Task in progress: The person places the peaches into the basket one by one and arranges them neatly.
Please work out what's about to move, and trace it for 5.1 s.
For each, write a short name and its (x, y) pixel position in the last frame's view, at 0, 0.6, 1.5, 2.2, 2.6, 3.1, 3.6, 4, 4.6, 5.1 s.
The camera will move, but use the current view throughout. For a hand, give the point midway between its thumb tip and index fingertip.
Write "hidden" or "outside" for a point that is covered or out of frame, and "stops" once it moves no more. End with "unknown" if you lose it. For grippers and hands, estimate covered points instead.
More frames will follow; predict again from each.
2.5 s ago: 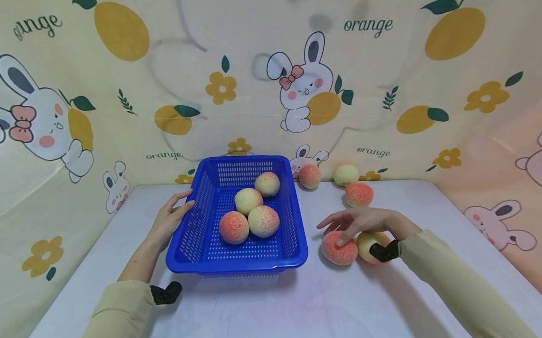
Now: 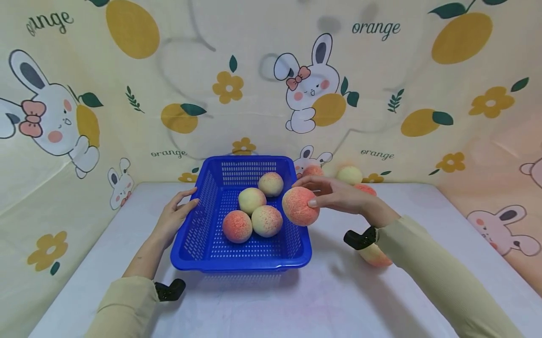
red-pink peach: (301, 207) (276, 220) (277, 244) stops
right hand: (304, 197) (276, 211) (272, 243) (283, 207) (298, 197) (318, 199) (341, 208) (354, 217) (364, 230) (370, 240)

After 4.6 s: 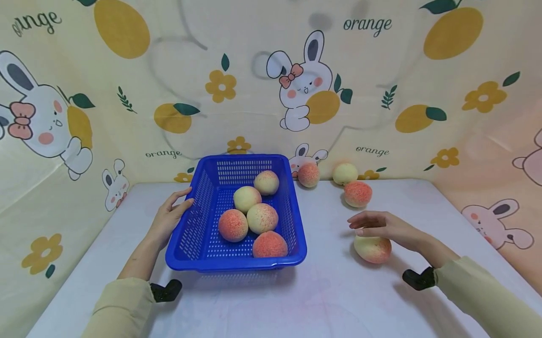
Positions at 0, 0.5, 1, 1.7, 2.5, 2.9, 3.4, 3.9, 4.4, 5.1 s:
yellow and pink peach: (373, 247) (372, 245) (370, 243) (344, 232) (320, 205) (307, 200) (280, 200) (261, 212) (246, 228) (234, 244)
right hand: (359, 227) (365, 237) (363, 236) (340, 225) (318, 200) (305, 193) (278, 195) (256, 207) (242, 227) (240, 236)

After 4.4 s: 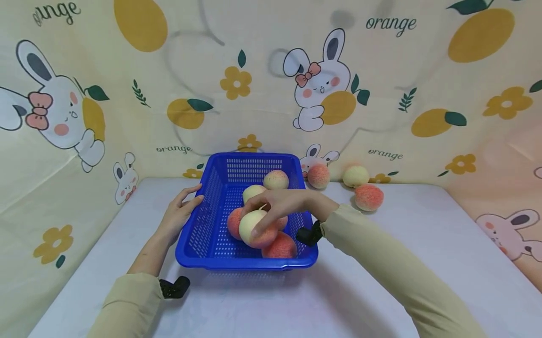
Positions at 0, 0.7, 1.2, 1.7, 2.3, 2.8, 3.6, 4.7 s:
yellow and pink peach: (258, 229) (245, 244) stops
right hand: (254, 227) (250, 236) (260, 222) (271, 208) (294, 188) (308, 176) (328, 173) (352, 174)

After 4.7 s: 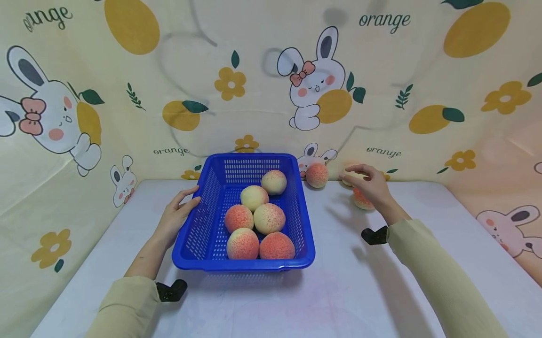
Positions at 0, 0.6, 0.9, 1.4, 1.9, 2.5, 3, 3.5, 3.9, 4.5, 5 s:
red-topped yellow peach: (364, 197) (364, 197) (364, 197) (365, 195) (365, 195) (360, 198) (347, 199) (334, 198) (325, 188) (312, 170) (300, 158)
right hand: (349, 173) (355, 177) (359, 178) (364, 184) (367, 188) (365, 191) (352, 193) (338, 190) (330, 182) (319, 163) (305, 150)

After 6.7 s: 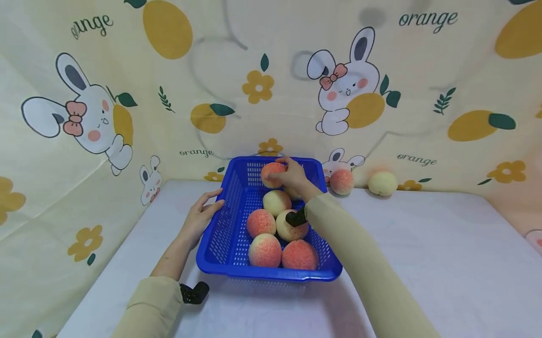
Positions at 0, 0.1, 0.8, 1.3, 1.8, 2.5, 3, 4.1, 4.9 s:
red-topped yellow peach: (274, 176) (273, 177) (268, 184) (257, 188) stops
right hand: (277, 168) (276, 169) (277, 174) (293, 165) (311, 157) (334, 160) (339, 165) (347, 174) (346, 178)

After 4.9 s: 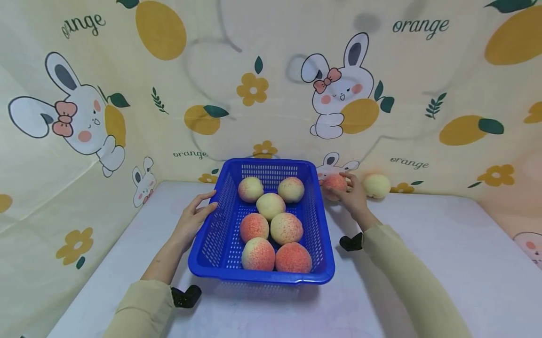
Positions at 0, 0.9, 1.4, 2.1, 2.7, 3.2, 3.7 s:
pink peach: (335, 187) (336, 171) (327, 163) (299, 162) (275, 168) (258, 179) (247, 189)
right hand: (340, 180) (342, 164) (333, 156) (302, 155) (279, 162) (261, 171) (250, 182)

